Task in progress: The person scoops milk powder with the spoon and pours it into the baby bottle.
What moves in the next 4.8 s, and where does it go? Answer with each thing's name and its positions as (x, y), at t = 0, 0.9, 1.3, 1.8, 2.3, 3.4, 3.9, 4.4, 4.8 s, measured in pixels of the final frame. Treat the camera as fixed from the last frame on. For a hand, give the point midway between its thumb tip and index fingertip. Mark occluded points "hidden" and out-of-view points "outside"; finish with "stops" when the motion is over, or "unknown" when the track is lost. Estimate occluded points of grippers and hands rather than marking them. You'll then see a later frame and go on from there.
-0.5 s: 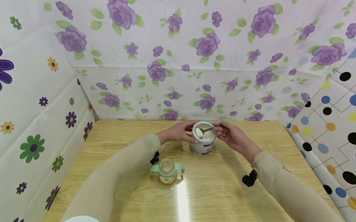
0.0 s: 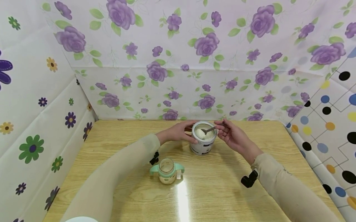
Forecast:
left hand: (198, 131) (198, 131) (198, 132) (198, 131) (198, 131) (198, 131) (197, 131) (171, 133) (161, 154)
right hand: (217, 120) (220, 121) (222, 122) (223, 124) (223, 124) (220, 125) (220, 124) (220, 123) (221, 120)

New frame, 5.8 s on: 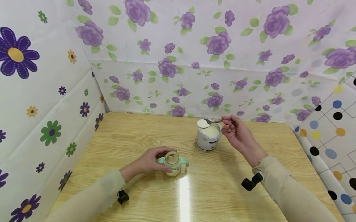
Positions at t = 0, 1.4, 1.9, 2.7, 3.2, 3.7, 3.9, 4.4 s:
brown long-handled measuring spoon: (215, 121) (182, 148) (178, 148) (178, 150) stops
right hand: (224, 116) (186, 135) (179, 134) (177, 140) (178, 147) stops

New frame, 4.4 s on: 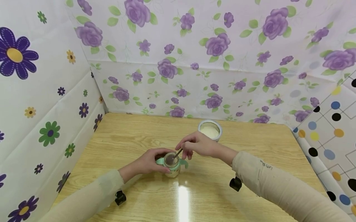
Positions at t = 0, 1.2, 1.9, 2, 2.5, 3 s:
brown long-handled measuring spoon: (177, 154) (178, 148) (183, 138) (188, 133) (216, 117) (218, 128)
right hand: (177, 146) (176, 137) (186, 124) (192, 119) (221, 106) (224, 118)

